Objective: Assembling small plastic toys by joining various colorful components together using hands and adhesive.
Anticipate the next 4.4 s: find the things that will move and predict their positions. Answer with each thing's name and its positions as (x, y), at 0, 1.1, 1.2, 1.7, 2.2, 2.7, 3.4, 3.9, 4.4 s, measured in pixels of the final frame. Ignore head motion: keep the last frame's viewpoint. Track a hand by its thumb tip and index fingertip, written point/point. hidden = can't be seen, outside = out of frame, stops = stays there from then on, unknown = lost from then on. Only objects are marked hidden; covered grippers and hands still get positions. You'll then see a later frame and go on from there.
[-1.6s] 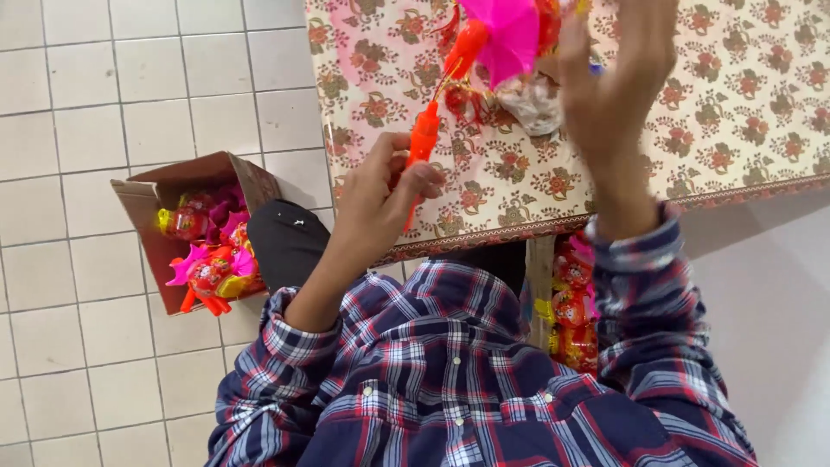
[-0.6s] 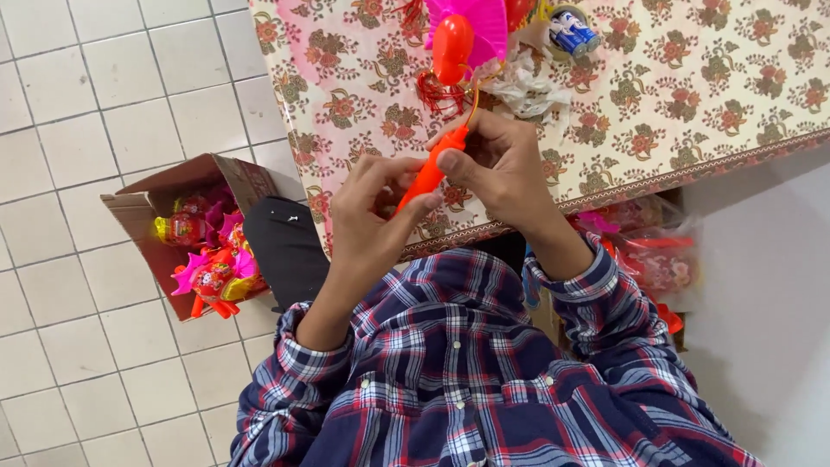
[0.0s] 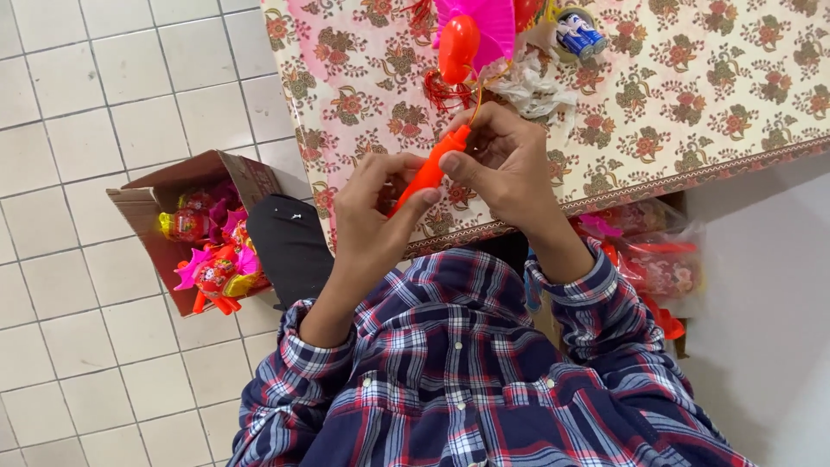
orange tube handle: (423, 179) (418, 178) (421, 175) (431, 186) (419, 201) (473, 161) (442, 156) (446, 163) (445, 165)
blue and white battery: (573, 40) (573, 40) (573, 40) (573, 40) (573, 40) (614, 19) (510, 166) (486, 173) hidden
blue and white battery: (584, 32) (584, 32) (584, 32) (584, 32) (584, 32) (602, 33) (502, 188) (504, 181) (507, 174)
left hand: (439, 188)/(423, 162) (441, 190)/(422, 169) (427, 182)/(427, 162) (413, 182)/(436, 187) (417, 204)/(426, 175) (468, 156)/(495, 132) (451, 164)/(464, 127) (448, 174)/(462, 143) (454, 182)/(460, 149)
right hand: (442, 157)/(446, 130) (453, 153)/(462, 123) (455, 152)/(462, 122) (467, 134)/(473, 104) (508, 90)/(520, 71) (605, 31)/(623, 10) (507, 182)/(518, 152) (470, 196)/(483, 154) (505, 192)/(544, 173)

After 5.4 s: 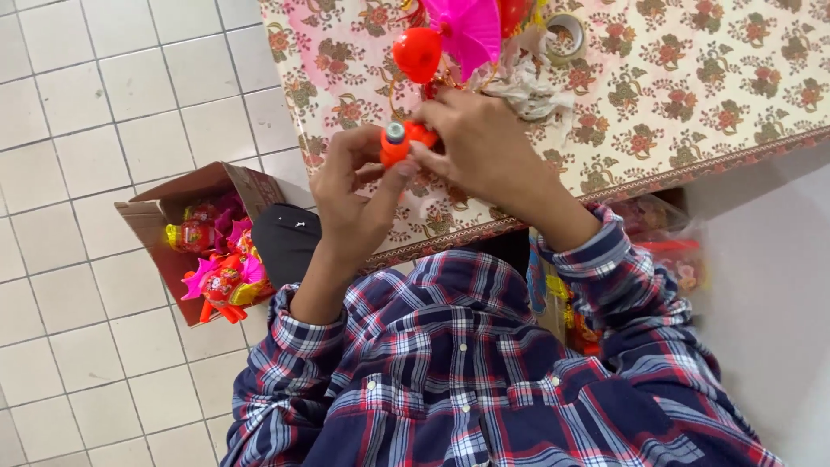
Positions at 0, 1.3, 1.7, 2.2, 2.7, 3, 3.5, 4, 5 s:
orange tube handle: (394, 150) (411, 151) (403, 148) (412, 156) (415, 168) (420, 165) (424, 165) stops
left hand: (410, 160)/(387, 139) (395, 155)/(418, 151) (417, 160)/(412, 135) (433, 182)/(410, 142) (428, 175)/(420, 161) (407, 158)/(439, 174) (430, 174)/(440, 160) (453, 192)/(421, 171) (448, 185)/(417, 187)
right hand: (412, 147)/(417, 118) (425, 128)/(409, 101) (419, 129)/(406, 96) (420, 141)/(417, 110) (434, 128)/(424, 102) (442, 119)/(432, 94) (448, 120)/(438, 94) (446, 124)/(445, 105) (431, 138)/(450, 125)

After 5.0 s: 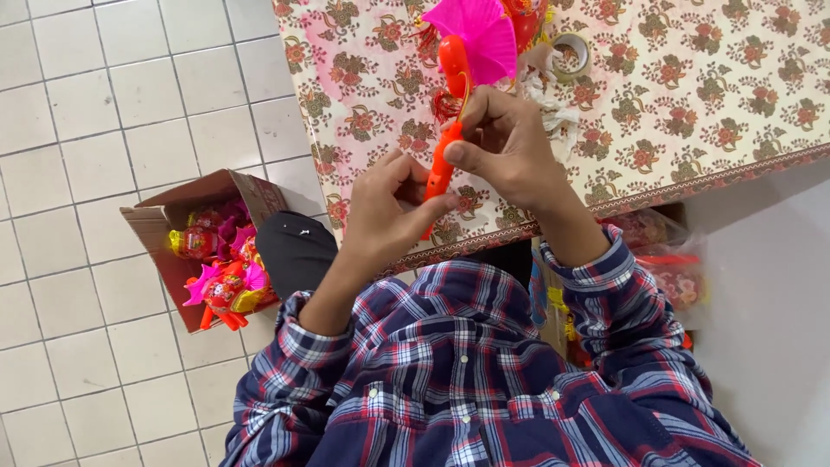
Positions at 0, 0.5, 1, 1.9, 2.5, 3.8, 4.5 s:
red toy lantern with pink roof: (490, 32) (490, 32) (494, 4) (456, 59) (457, 42) (447, 27) (447, 27)
orange tube handle: (438, 179) (398, 145) (363, 148) (358, 139) (345, 131) (401, 154) (440, 179)
left hand: (457, 195)/(427, 196) (420, 163)/(411, 158) (352, 142)/(382, 111) (353, 143)/(382, 148) (335, 146)/(366, 141) (410, 165)/(411, 150) (444, 202)/(440, 191)
right hand: (443, 149)/(460, 137) (534, 43)/(505, 22) (468, 66)/outside (432, 107)/(486, 2) (485, 61)/(489, 59) (480, 50)/outside (424, 165)/(439, 151)

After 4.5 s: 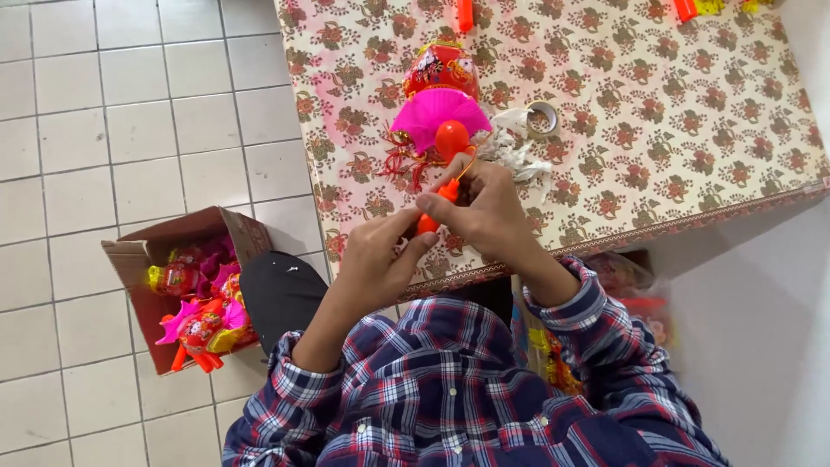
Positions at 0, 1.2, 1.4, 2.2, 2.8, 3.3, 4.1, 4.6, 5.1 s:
orange tube handle: (433, 217) (427, 216) (429, 213) (451, 214) (446, 224) (432, 224) (440, 214) (435, 225) (431, 216)
left hand: (436, 238)/(432, 228) (440, 233)/(416, 226) (438, 231)/(412, 231) (445, 229)/(446, 230) (443, 230)/(435, 204) (448, 238)/(432, 207) (437, 224)/(441, 213) (430, 223)/(429, 175) (438, 230)/(432, 192)
right hand: (420, 204)/(432, 193) (421, 194)/(441, 209) (419, 198)/(436, 207) (470, 183)/(440, 206) (479, 182)/(445, 195) (465, 186)/(444, 191) (445, 192)/(439, 188) (446, 188)/(449, 168) (443, 190)/(447, 176)

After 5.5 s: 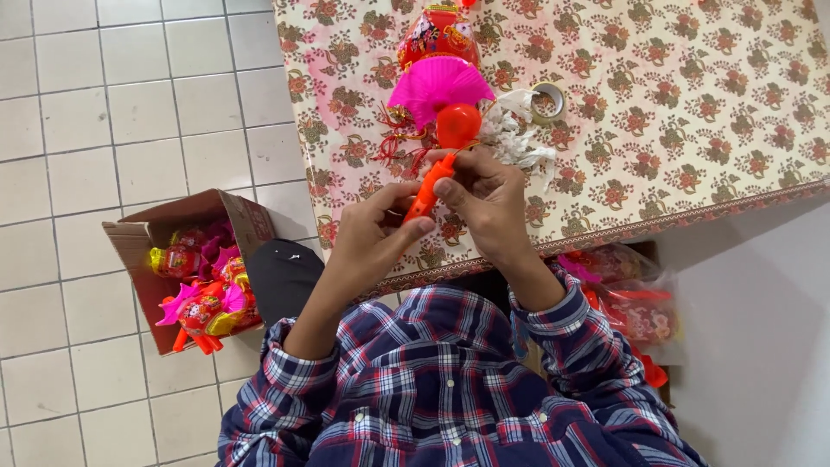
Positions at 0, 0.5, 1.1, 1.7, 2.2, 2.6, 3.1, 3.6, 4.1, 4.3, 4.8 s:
orange tube handle: (424, 200) (396, 210) (414, 218) (417, 214) (432, 210) (465, 163) (426, 168) (383, 180) (387, 208) (388, 220) (389, 219)
blue and white battery: hidden hidden hidden hidden hidden hidden (589, 105) (542, 106) (531, 105) stops
blue and white battery: hidden (409, 175) (444, 203) (554, 112) (547, 98) stops
left hand: (430, 220)/(428, 186) (390, 197)/(421, 193) (421, 218)/(436, 198) (421, 216)/(436, 198) (443, 218)/(449, 195) (481, 176)/(494, 186) (427, 170)/(423, 152) (390, 189)/(377, 171) (404, 210)/(396, 197) (407, 220)/(398, 209) (396, 215)/(401, 208)
right hand: (429, 177)/(430, 152) (426, 176)/(431, 148) (446, 206)/(453, 203) (560, 122)/(562, 117) (543, 134)/(544, 114) (512, 188)/(474, 183) (587, 113)/(603, 106) (546, 120)/(551, 100) (433, 216)/(426, 190) (434, 197)/(431, 179) (423, 209)/(417, 207)

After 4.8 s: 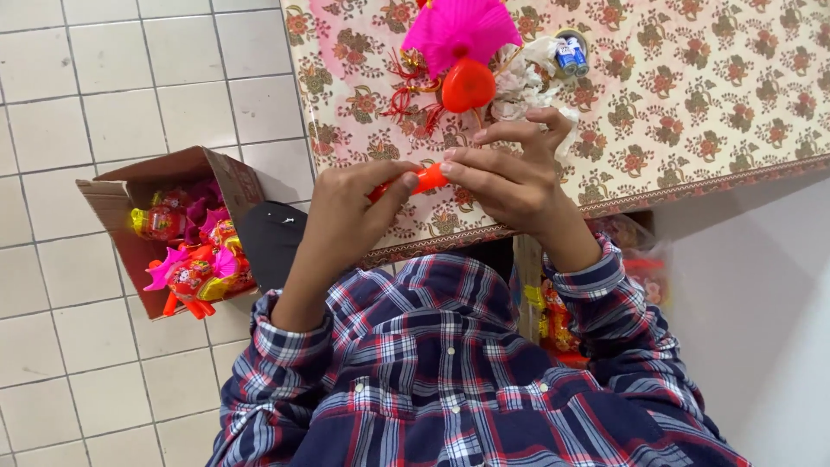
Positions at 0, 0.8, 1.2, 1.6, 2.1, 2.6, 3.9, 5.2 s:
red toy lantern with pink roof: (462, 26) (462, 26) (462, 26) (462, 26) (462, 26) (462, 26) (458, 30) (482, 19)
orange tube handle: (409, 184) (403, 184) (410, 180) (408, 180) (418, 170) (416, 180) (353, 144) (393, 17)
left hand: (416, 180)/(420, 173) (422, 192)/(412, 168) (417, 177)/(404, 176) (416, 180)/(399, 162) (415, 177)/(410, 157) (419, 185)/(390, 188) (368, 162)/(358, 128) (398, 22)/(419, 16)
right hand: (446, 174)/(439, 172) (448, 173)/(449, 145) (455, 174)/(453, 141) (446, 178)/(447, 146) (448, 173)/(454, 152) (445, 182)/(455, 163) (498, 87)/outside outside

